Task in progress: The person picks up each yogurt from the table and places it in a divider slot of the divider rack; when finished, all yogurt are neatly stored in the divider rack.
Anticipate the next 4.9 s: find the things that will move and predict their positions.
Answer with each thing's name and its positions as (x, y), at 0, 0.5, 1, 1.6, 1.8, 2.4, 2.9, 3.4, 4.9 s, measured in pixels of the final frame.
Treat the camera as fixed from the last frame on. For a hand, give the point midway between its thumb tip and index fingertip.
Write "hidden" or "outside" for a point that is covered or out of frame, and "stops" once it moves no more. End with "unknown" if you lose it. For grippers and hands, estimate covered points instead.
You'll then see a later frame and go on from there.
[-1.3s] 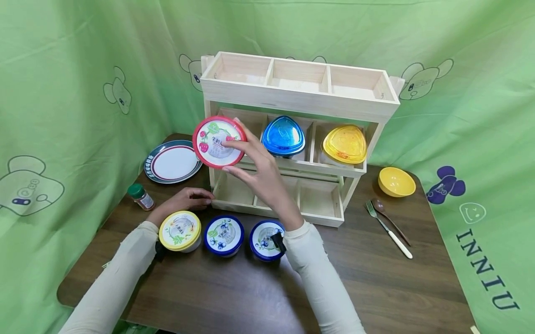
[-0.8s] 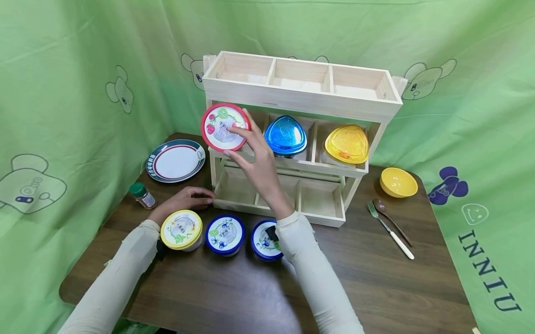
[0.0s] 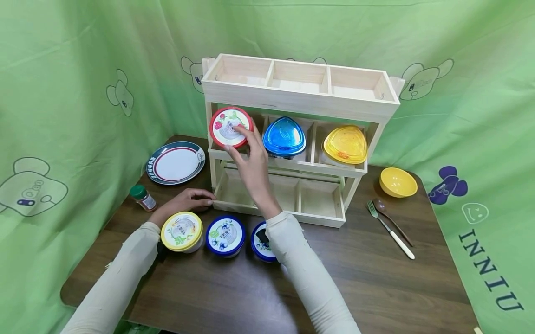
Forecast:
yogurt cup with blue-rimmed lid: (266, 241) (266, 241) (266, 241) (266, 241) (266, 241) (266, 241) (266, 241) (266, 241) (296, 241)
right hand: (231, 135) (231, 137) (229, 142) (244, 155) (258, 164) (303, 183) (309, 212) (292, 240) (305, 248)

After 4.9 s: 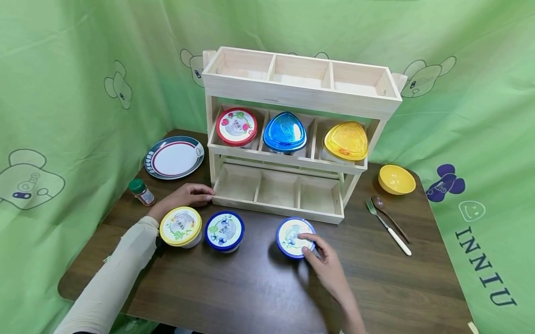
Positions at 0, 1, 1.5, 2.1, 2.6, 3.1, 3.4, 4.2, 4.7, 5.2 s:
yogurt cup with blue-rimmed lid: (296, 238) (336, 212) (326, 201) (325, 192) stops
right hand: (304, 244) (346, 220) (337, 207) (334, 199) (333, 195) (335, 196) (345, 198) (331, 225) (285, 232) (249, 234)

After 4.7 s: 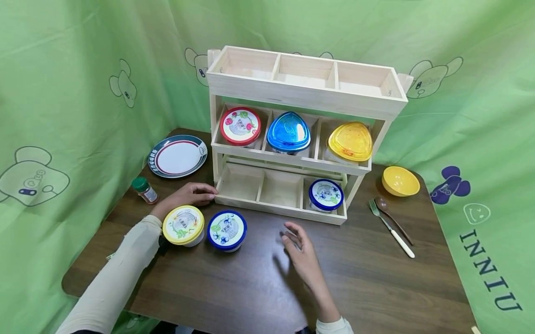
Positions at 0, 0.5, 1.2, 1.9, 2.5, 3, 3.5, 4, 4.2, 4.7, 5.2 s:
yogurt cup with blue-rimmed lid: (227, 230) (227, 230) (228, 230) (239, 239) (284, 238) (301, 215) (288, 201) (275, 194) (275, 190) (281, 183) (280, 186)
right hand: (288, 232) (251, 234) (238, 234) (251, 241) (296, 241) (316, 220) (302, 205) (288, 197) (288, 193) (293, 187) (292, 188)

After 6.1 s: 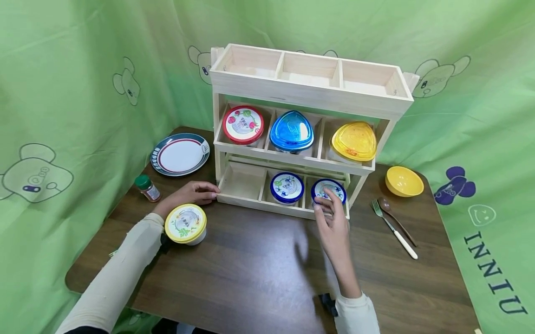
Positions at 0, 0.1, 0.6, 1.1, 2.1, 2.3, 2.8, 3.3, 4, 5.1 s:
yogurt cup with yellow-rimmed lid: (186, 224) (186, 224) (186, 224) (186, 224) (186, 224) (186, 223) (186, 224) (195, 232) (249, 222) (239, 180)
right hand: (324, 198) (326, 205) (292, 229) (255, 236) (204, 225) (198, 226) (192, 227) (206, 235) (260, 227) (251, 181)

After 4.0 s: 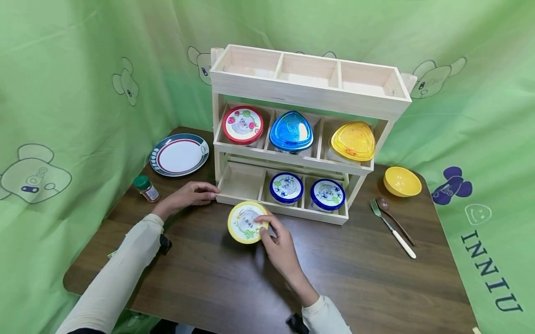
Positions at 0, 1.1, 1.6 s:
yogurt cup with yellow-rimmed lid: (248, 222) (238, 180) (238, 174)
right hand: (260, 227) (251, 181) (249, 174)

